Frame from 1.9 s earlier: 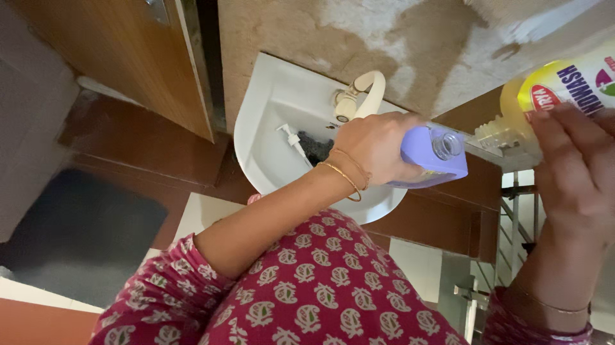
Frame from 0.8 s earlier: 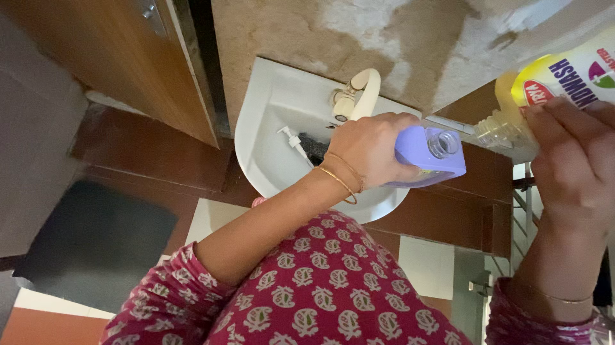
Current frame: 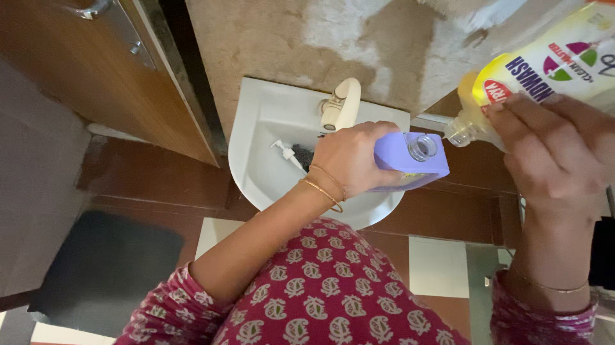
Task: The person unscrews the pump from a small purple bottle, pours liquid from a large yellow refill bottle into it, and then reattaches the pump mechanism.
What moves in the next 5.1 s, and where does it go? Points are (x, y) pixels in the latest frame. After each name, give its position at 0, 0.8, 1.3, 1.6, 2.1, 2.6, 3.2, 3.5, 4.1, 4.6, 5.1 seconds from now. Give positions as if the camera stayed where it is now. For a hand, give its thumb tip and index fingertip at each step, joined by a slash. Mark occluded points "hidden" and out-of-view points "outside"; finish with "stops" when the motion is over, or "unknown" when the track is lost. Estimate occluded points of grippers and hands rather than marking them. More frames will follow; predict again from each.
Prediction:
small purple dispenser bottle: (409, 161) (409, 163) (411, 161) (412, 162) (414, 163) (412, 165) (407, 162) (401, 159) (366, 166) (330, 159) (332, 159)
large yellow handwash refill bottle: (546, 79) (533, 84) (537, 84) (542, 85) (543, 87) (535, 86) (517, 98) (511, 116) (432, 128) (395, 111) (390, 113)
left hand: (402, 176)/(395, 135) (398, 178)/(394, 135) (399, 177)/(396, 133) (402, 177)/(397, 133) (404, 179)/(398, 138) (406, 180)/(398, 140) (399, 178)/(392, 137) (397, 173)/(386, 135) (358, 184)/(350, 145) (323, 173)/(310, 145) (323, 171)/(313, 143)
right hand: (514, 120)/(493, 106) (491, 116)/(478, 111) (511, 114)/(491, 108) (518, 125)/(495, 108) (518, 130)/(498, 112) (502, 122)/(486, 117) (481, 128)/(464, 121) (467, 139)/(456, 125) (427, 136)/(453, 118) (392, 120)/(413, 103) (371, 142)/(364, 136)

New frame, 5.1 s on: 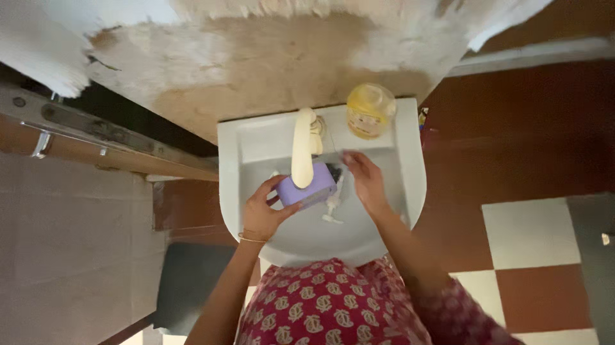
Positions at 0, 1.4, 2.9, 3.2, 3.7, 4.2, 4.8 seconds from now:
small purple dispenser bottle: (307, 189) (304, 204) (304, 212) (304, 212) (304, 212) (297, 211) (283, 210)
white dispenser pump with round head: (332, 204) (332, 204) (332, 204) (332, 204) (332, 204) (332, 204) (350, 200)
left hand: (299, 205)/(284, 177) (295, 224)/(283, 195) (295, 230)/(284, 200) (296, 230)/(285, 201) (295, 231)/(285, 201) (291, 231)/(278, 201) (276, 229)/(263, 200)
right hand: (347, 157)/(342, 149) (307, 142)/(311, 147) (313, 145)/(311, 148) (312, 147)/(312, 151) (318, 144)/(312, 142) (323, 164)/(324, 167) (355, 210)/(345, 188)

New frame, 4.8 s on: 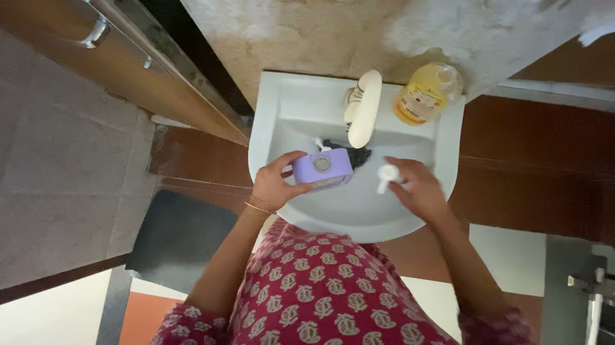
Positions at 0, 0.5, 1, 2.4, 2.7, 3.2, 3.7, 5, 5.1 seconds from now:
small purple dispenser bottle: (323, 169) (339, 180) (337, 181) (340, 172) (338, 174) (336, 175) (331, 172) (343, 179) (342, 178)
white dispenser pump with round head: (387, 176) (390, 177) (367, 178) hidden (373, 119) (378, 121) (378, 130) (364, 177) (364, 173)
left hand: (312, 186)/(305, 155) (329, 195)/(331, 161) (337, 198)/(336, 160) (329, 186)/(325, 155) (326, 187)/(325, 158) (325, 190)/(324, 159) (321, 186)/(318, 154) (340, 195)/(339, 161) (342, 194)/(338, 159)
right hand: (392, 186)/(388, 163) (379, 191)/(393, 169) (357, 188)/(366, 164) (342, 125)/(358, 116) (343, 123)/(358, 117) (362, 122)/(359, 119) (370, 122)/(369, 119) (357, 192)/(349, 162) (353, 190)/(361, 159)

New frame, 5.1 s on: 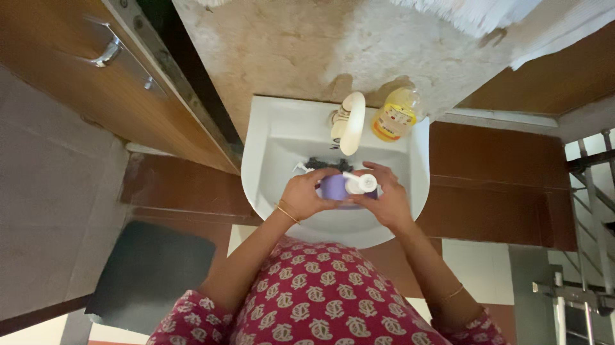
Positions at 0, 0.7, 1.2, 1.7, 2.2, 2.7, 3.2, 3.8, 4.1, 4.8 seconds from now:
right hand: (352, 200)/(357, 172) (351, 199)/(355, 177) (357, 201)/(352, 176) (353, 196)/(357, 172) (359, 198)/(359, 174) (358, 204)/(358, 172) (362, 199)/(354, 168) (354, 195)/(355, 163) (338, 184)/(353, 169) (370, 206)/(351, 190)

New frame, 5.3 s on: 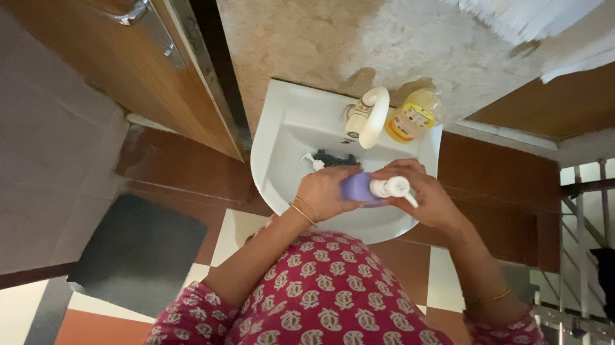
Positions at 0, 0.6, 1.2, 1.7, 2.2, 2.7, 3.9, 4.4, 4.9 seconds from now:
small purple dispenser bottle: (362, 189) (362, 182) (363, 181) (367, 194) (370, 186) (375, 193) (364, 181) (372, 185) (385, 198)
white dispenser pump with round head: (391, 188) (390, 171) (385, 171) (394, 192) (393, 179) (402, 192) (389, 173) (388, 181) (392, 180)
left hand: (361, 204)/(359, 171) (362, 196)/(358, 164) (361, 197)/(358, 165) (360, 210)/(367, 173) (367, 201)/(369, 168) (366, 207)/(372, 173) (363, 195)/(361, 161) (369, 198)/(368, 167) (381, 209)/(382, 172)
right hand: (384, 205)/(377, 176) (362, 185)/(392, 166) (366, 186)/(389, 169) (393, 209)/(384, 185) (383, 194)/(391, 172) (400, 204)/(390, 180) (375, 191)/(386, 162) (371, 192)/(382, 173) (381, 227)/(392, 176)

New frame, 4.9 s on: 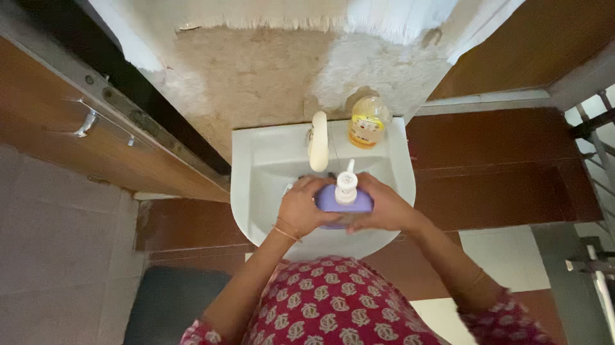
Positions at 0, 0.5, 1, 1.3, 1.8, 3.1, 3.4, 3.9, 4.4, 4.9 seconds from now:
small purple dispenser bottle: (344, 205) (371, 173) (352, 184) (377, 176) (337, 171) (319, 179) (314, 175) (351, 167) (320, 173) (232, 188)
white dispenser pump with round head: (346, 186) (410, 153) (367, 164) (399, 143) (334, 136) (324, 143) (302, 108) (353, 89) (319, 128) (218, 174)
left hand: (343, 217)/(334, 182) (315, 217)/(309, 185) (343, 211)/(320, 171) (342, 199)/(330, 160) (267, 159)/(296, 135) (259, 170)/(288, 148) (287, 154)/(295, 146) (211, 141)/(250, 119) (309, 204)/(290, 147) (233, 204)/(213, 188)
right hand: (349, 233)/(346, 182) (380, 180)/(393, 153) (365, 182)/(378, 150) (453, 164)/(401, 140) (373, 166)/(376, 135) (344, 200)/(358, 151) (349, 178)/(357, 141) (368, 165)/(372, 121) (331, 191)/(352, 133) (321, 183)/(332, 167)

